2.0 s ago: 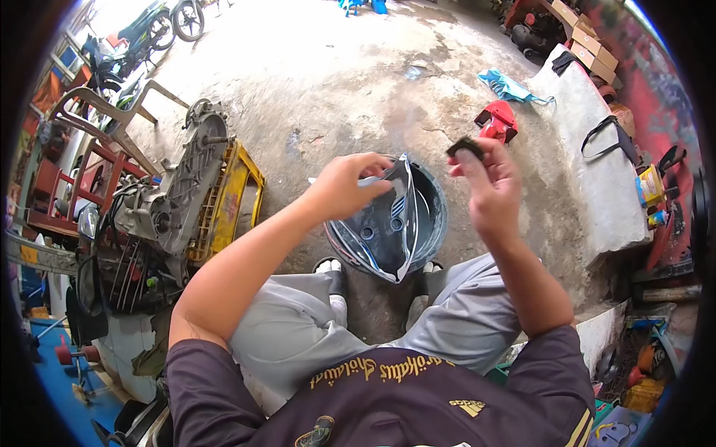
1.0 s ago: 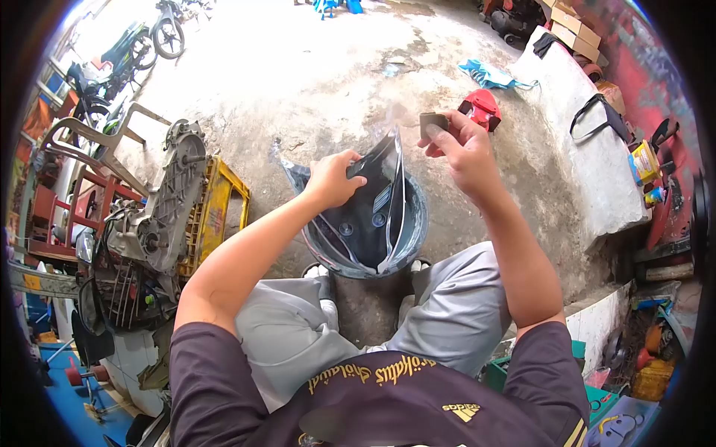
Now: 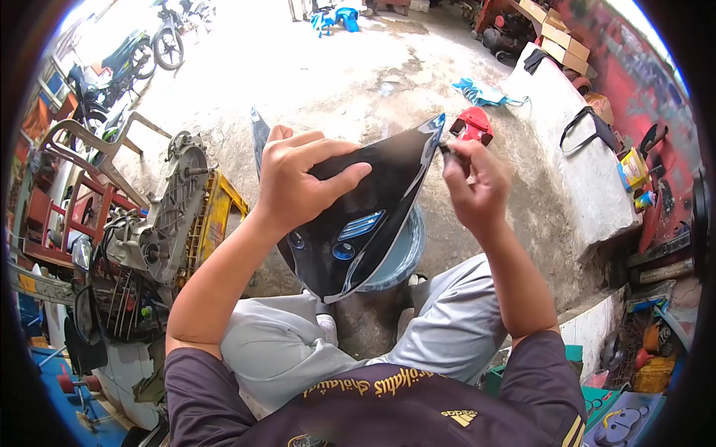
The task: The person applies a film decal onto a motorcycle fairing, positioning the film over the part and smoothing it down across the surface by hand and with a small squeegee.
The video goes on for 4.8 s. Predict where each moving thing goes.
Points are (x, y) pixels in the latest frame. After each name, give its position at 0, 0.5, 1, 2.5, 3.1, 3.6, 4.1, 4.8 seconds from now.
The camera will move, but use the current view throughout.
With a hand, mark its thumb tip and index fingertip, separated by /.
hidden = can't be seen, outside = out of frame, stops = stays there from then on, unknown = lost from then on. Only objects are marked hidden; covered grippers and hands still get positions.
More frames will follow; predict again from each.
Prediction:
black motorcycle fairing: (345, 218) (343, 221) (329, 239) (361, 250) stops
small dark squeegee pad: (450, 153) (439, 169) (461, 167) (424, 243) (425, 245) (426, 245) (425, 246) (418, 245)
left hand: (359, 171)/(347, 153) (361, 180)/(351, 162) (367, 209)/(358, 196) (395, 233)/(394, 221) stops
right hand: (450, 161)/(446, 146) (438, 172)/(434, 158) (457, 172)/(453, 166) (423, 245)/(427, 242) (422, 245)/(425, 242) (423, 243)/(425, 241) (423, 246)/(424, 242) (418, 247)/(420, 244)

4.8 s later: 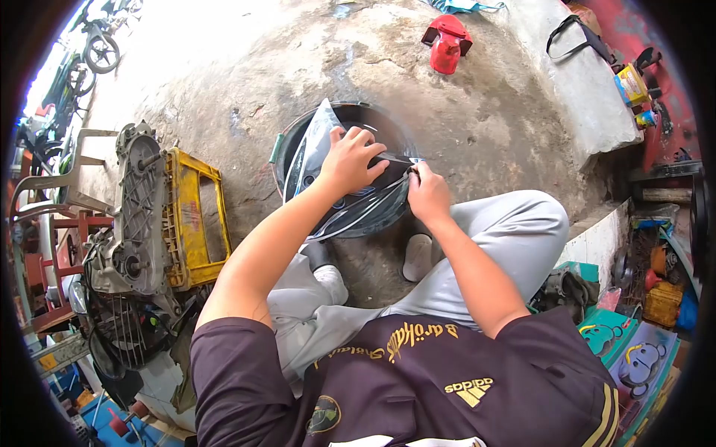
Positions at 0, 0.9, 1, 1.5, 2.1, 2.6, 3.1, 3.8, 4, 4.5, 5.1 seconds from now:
small dark squeegee pad: (413, 171) (415, 170) (415, 169) (416, 164) (424, 162) (419, 166) (426, 162) (425, 162) (419, 162) (429, 164) (432, 162)
right hand: (414, 174)/(415, 170) (415, 173)/(418, 168) (415, 171)/(418, 167) (419, 165)/(418, 159) (420, 161)/(422, 157) (413, 165)/(417, 159) (423, 163)/(426, 158) (423, 162)/(423, 157) (418, 165)/(420, 160) (427, 166)/(428, 161) (428, 166)/(427, 158)

